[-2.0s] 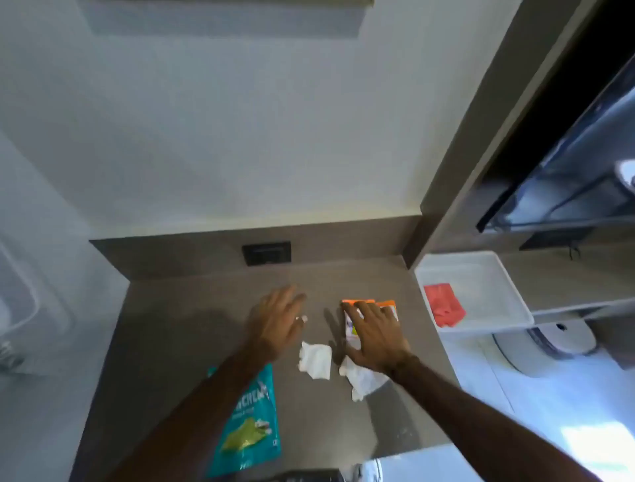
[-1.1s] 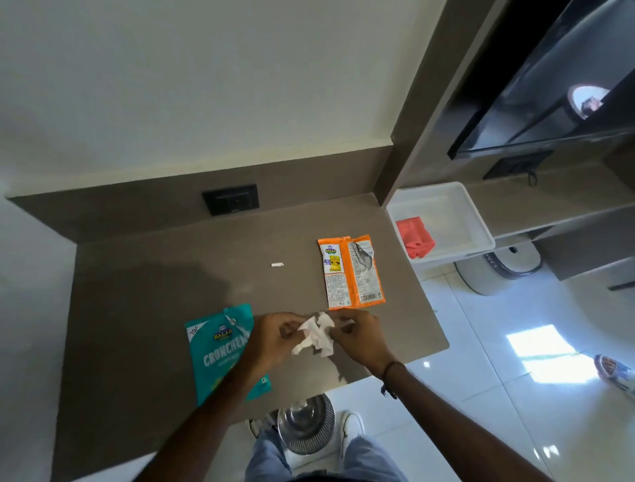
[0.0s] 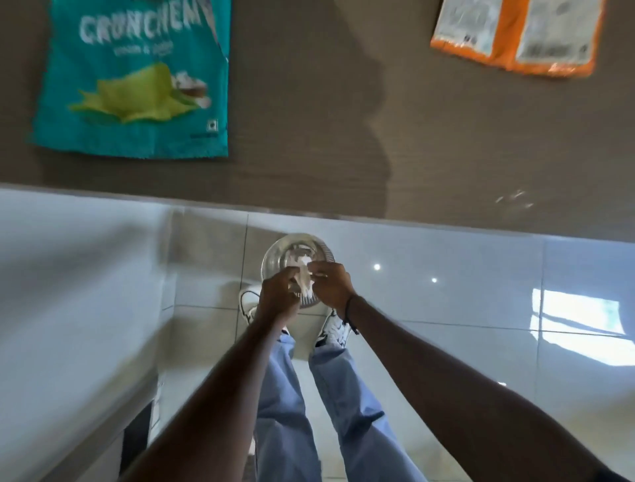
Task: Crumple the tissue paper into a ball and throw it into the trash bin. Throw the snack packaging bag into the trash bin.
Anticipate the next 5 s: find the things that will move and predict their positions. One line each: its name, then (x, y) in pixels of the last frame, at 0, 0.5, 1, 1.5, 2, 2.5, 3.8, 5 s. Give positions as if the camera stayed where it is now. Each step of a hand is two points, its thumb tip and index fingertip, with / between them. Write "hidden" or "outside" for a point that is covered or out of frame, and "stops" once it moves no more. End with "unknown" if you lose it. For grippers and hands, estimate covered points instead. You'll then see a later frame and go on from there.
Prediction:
teal snack bag: (137, 60) (137, 60) (137, 60) (234, 4) outside (494, 25) (308, 270) (298, 283)
orange snack wrapper: (518, 25) (518, 25) (518, 25) (518, 25) (518, 25) outside (320, 260) (283, 272)
left hand: (287, 293)/(298, 272) (267, 304)/(277, 285) (6, 39)/outside outside outside outside (290, 284)/(287, 274) (240, 1)/outside
right hand: (318, 286)/(310, 273) (341, 289)/(322, 286) (230, 66)/(238, 36) outside outside outside (333, 285)/(325, 275) outside

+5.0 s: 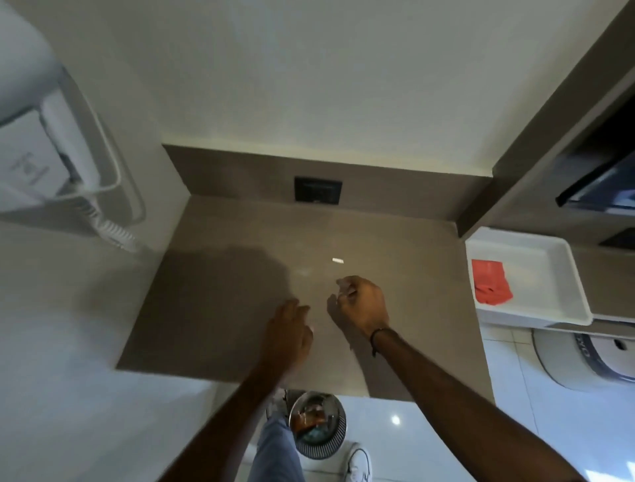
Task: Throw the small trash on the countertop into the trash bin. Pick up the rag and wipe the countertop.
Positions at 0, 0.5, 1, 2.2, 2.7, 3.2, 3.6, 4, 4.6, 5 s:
small white scrap: (337, 260) (337, 262) (339, 385) hidden hidden hidden hidden hidden hidden hidden
red rag: (490, 281) (490, 281) (490, 281) (490, 281) (490, 281) (487, 293) (461, 300) (449, 308) stops
left hand: (308, 328)/(307, 307) (295, 338)/(300, 313) (295, 372)/(294, 339) (390, 317)/(388, 285) (490, 278)/(484, 257) (494, 287)/(491, 261) (459, 285)/(456, 274) (432, 330)/(434, 315) (309, 445)/(313, 449) (300, 441)/(290, 440)
right hand: (345, 294)/(341, 284) (344, 265)/(345, 260) (339, 394)/(340, 391) (448, 329)/(466, 313) (508, 280)/(522, 277) (490, 291)/(491, 297) (472, 298)/(475, 306) (471, 343)/(474, 343) (345, 446)/(349, 449) (333, 444)/(339, 449)

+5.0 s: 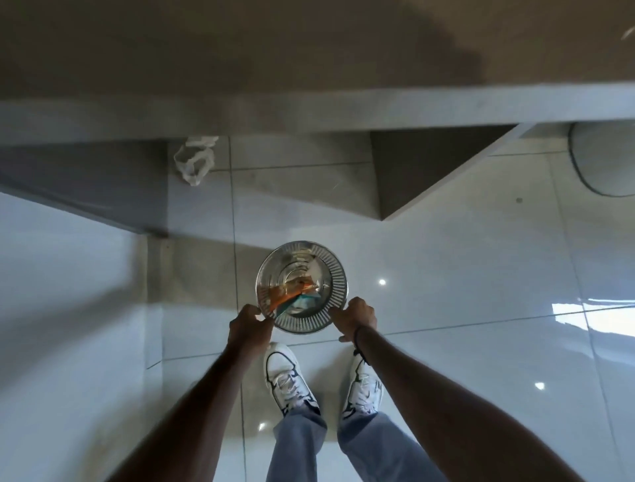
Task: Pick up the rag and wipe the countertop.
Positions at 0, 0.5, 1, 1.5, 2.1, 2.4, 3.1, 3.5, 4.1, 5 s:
round metal trash bin: (302, 286) (318, 330) (352, 332) (375, 288) (379, 260) (355, 261) (340, 283) (346, 297) (322, 305) (317, 299)
left hand: (278, 315)/(263, 317) (257, 345)/(254, 343) (257, 385)/(241, 374) (313, 320)/(302, 325) (333, 273)/(316, 280) (293, 293)/(279, 298) (260, 365)/(238, 363) (258, 377)/(252, 371) (263, 304)/(269, 304) (288, 324)/(278, 306)
right hand: (332, 309)/(341, 313) (393, 345)/(388, 355) unknown

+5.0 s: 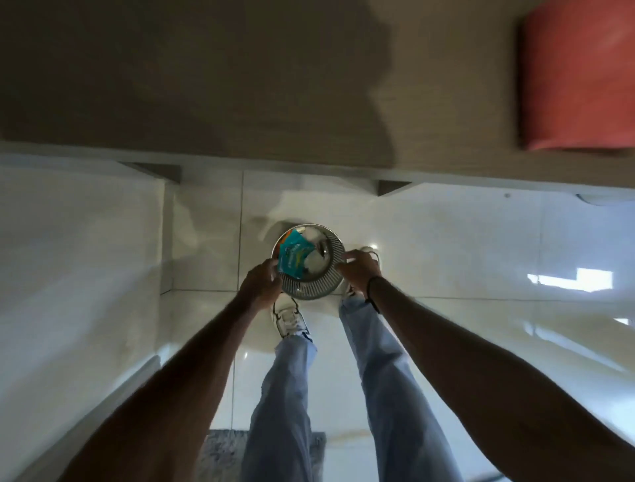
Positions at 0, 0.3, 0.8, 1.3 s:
red rag: (583, 75) (583, 75) (582, 81) outside
left hand: (283, 279)/(277, 263) (287, 286)/(299, 269) (554, 55)/(510, 59) outside
right hand: (337, 268)/(340, 264) (369, 274)/(368, 264) outside outside

